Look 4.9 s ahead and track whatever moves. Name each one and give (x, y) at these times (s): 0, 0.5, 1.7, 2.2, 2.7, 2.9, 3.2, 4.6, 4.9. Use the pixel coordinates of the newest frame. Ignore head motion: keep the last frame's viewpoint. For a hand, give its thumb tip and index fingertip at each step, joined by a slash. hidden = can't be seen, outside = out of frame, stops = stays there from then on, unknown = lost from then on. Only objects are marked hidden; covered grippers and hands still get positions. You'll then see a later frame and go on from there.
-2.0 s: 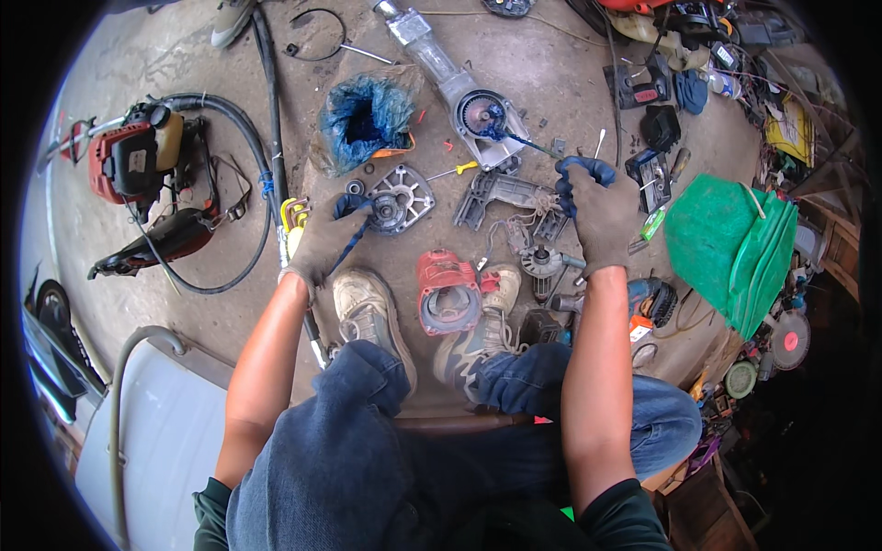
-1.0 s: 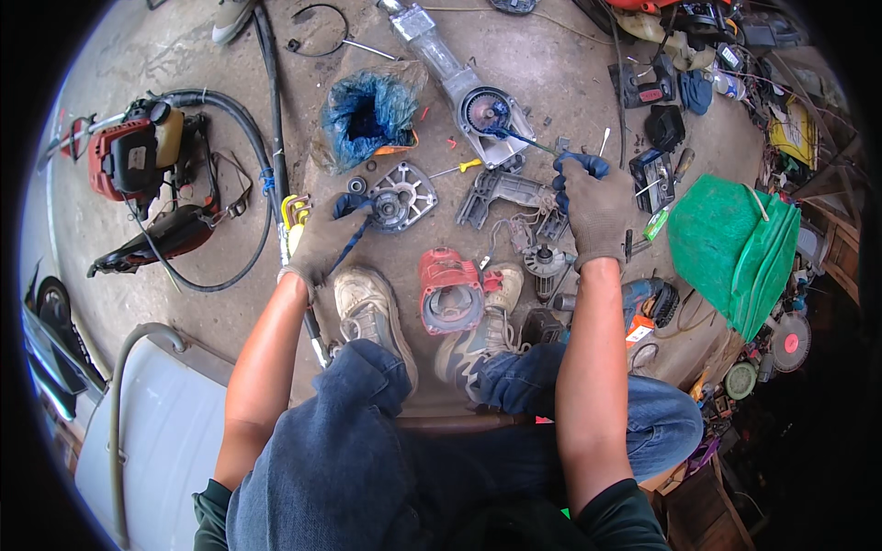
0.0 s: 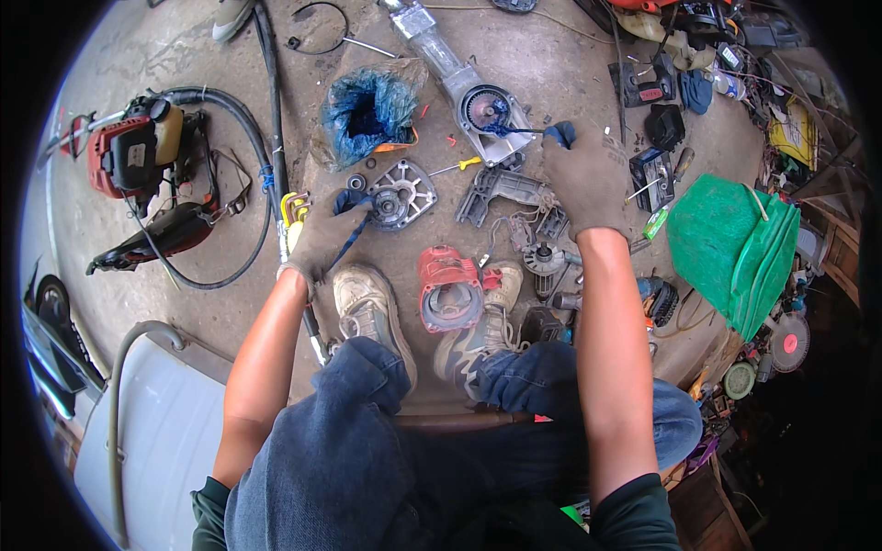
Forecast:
thin grease-coated T-handle tool: (531, 131) (517, 113) (547, 126) (546, 129) (544, 127) (543, 126) (540, 127) (518, 133) (509, 109)
right hand: (551, 139)/(561, 136) (537, 117)/(533, 109) (574, 134)/(579, 128) (574, 138)/(581, 131) (571, 134)/(576, 125) (571, 132)/(575, 125) (565, 133)/(569, 129) (528, 141)/(536, 137) (519, 117)/(531, 118)

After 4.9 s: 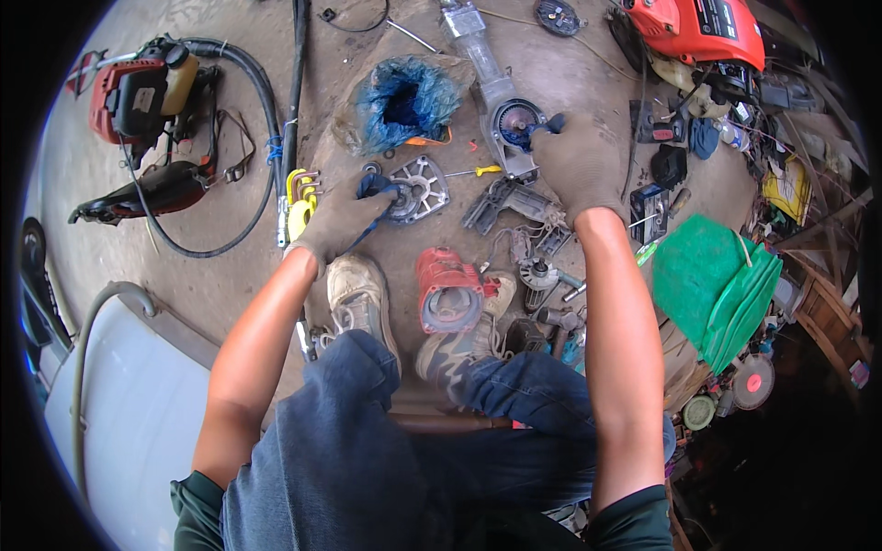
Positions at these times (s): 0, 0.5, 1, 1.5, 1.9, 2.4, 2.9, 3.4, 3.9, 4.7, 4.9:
thin grease-coated T-handle tool: (540, 127) (548, 140) (573, 157) (561, 162) (555, 163) (555, 164) (564, 160) (553, 163) (556, 163) (562, 162) (566, 160)
right hand: (549, 136)/(558, 139) (562, 137)/(558, 152) (600, 180)/(601, 180) (582, 183)/(587, 178) (569, 188)/(578, 179) (570, 185)/(579, 178) (586, 181)/(593, 174) (568, 181)/(573, 178) (572, 181)/(579, 179) (582, 172)/(580, 183) (584, 178)/(588, 181)

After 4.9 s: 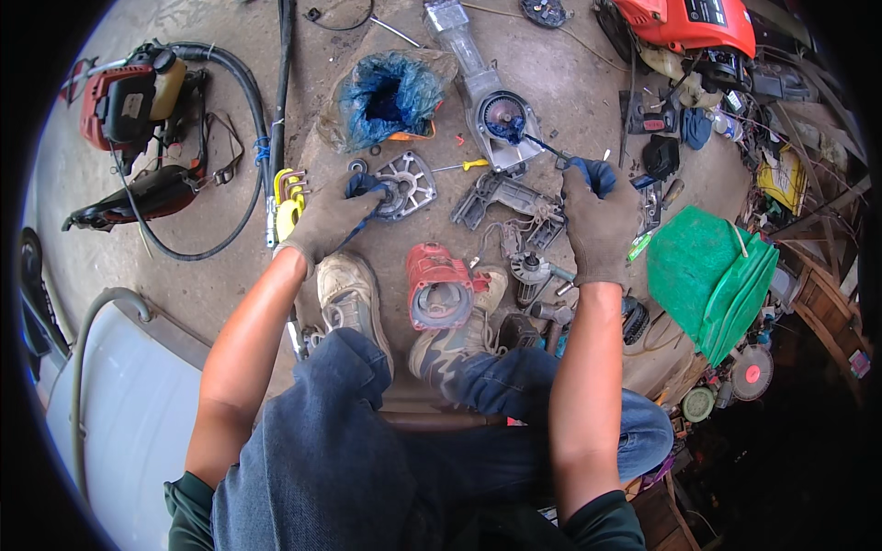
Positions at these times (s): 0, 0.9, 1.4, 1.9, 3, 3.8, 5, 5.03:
thin grease-coated T-handle tool: (553, 152) (536, 159) (540, 157) (542, 151) (553, 150) stops
left hand: (379, 198)/(361, 177) (376, 198)/(358, 177) (375, 200)/(360, 180) (375, 200)/(359, 180) (375, 199)/(357, 179) (373, 199)/(362, 183) (367, 182)/(366, 178) (368, 182)/(367, 178)
right hand: (571, 169)/(576, 172) (547, 185)/(557, 174) (550, 181)/(560, 171) (557, 167)/(564, 170) (578, 167)/(582, 161) (581, 166)/(584, 157) (572, 160)/(579, 152) (571, 159)/(579, 153)

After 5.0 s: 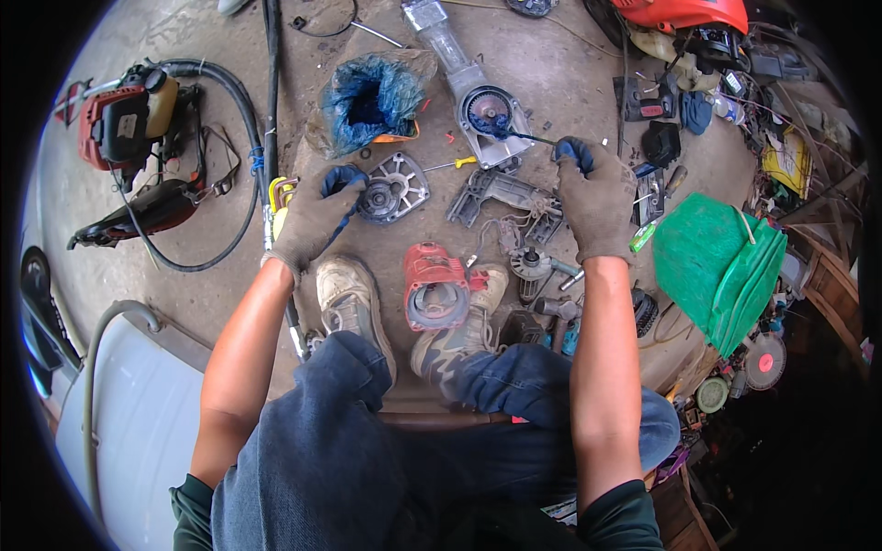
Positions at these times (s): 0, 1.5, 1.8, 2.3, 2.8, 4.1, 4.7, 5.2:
thin grease-coated T-handle tool: (542, 139) (549, 152) (548, 156) (556, 151) (553, 151) (546, 155) (549, 155) (540, 157)
right hand: (563, 150)/(572, 143) (572, 169)/(563, 170) (577, 174)/(566, 173) (588, 177)/(582, 171) (578, 179)/(583, 159) (568, 181)/(573, 166) (572, 178)/(580, 168) (566, 175)/(573, 172)

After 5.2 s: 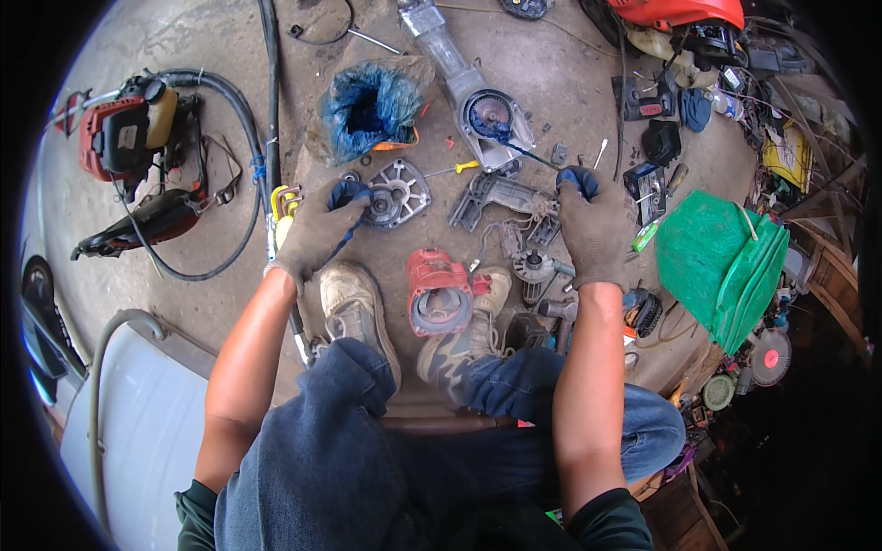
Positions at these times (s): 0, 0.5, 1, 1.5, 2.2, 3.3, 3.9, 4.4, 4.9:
thin grease-coated T-handle tool: (542, 161) (606, 138) (745, 155) (751, 150) (758, 145) (675, 204) (555, 171) (548, 165) (547, 164)
left hand: (365, 202)/(361, 193) (129, 105)/(151, 88) (500, 451)/(495, 398) (491, 344)/(474, 293) (409, 309)/(396, 274) (335, 130)/(353, 86) (400, 224)/(415, 201) (432, 250)/(438, 218) (434, 256)/(440, 225)
right hand: (567, 179)/(574, 175) (637, 161)/(641, 153) (788, 189)/(785, 155) (769, 154)/(768, 135) (781, 191)/(784, 151) (717, 219)/(717, 193) (593, 198)/(587, 189) (587, 181)/(576, 184) (577, 178)/(566, 186)

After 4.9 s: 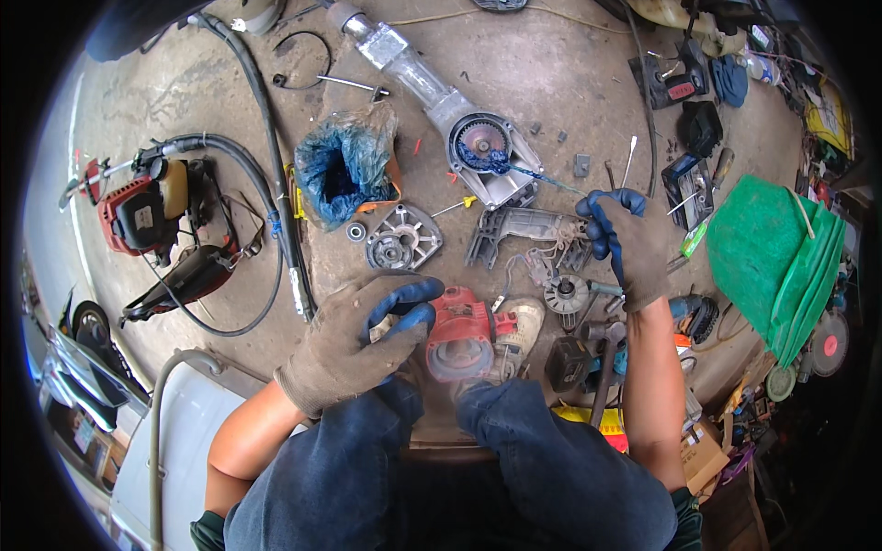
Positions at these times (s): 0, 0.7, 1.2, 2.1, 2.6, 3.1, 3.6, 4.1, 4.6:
thin grease-coated T-handle tool: (560, 185) (561, 194) (553, 185) (544, 189) (549, 180) (547, 175) (536, 179) (544, 200) (541, 196)
left hand: (422, 327)/(429, 290) (431, 328)/(431, 289) (434, 329)/(434, 292) (417, 334)/(434, 294) (421, 334)/(436, 295) (450, 287)/(459, 241) (475, 265)/(481, 222) stops
right hand: (596, 197)/(586, 208) (590, 223)/(594, 222) (588, 204)/(591, 208) (570, 219)/(581, 208) (579, 203)/(586, 190) (574, 198)/(582, 184) (565, 202)/(573, 188) (575, 241)/(583, 213) (569, 249)/(568, 207)

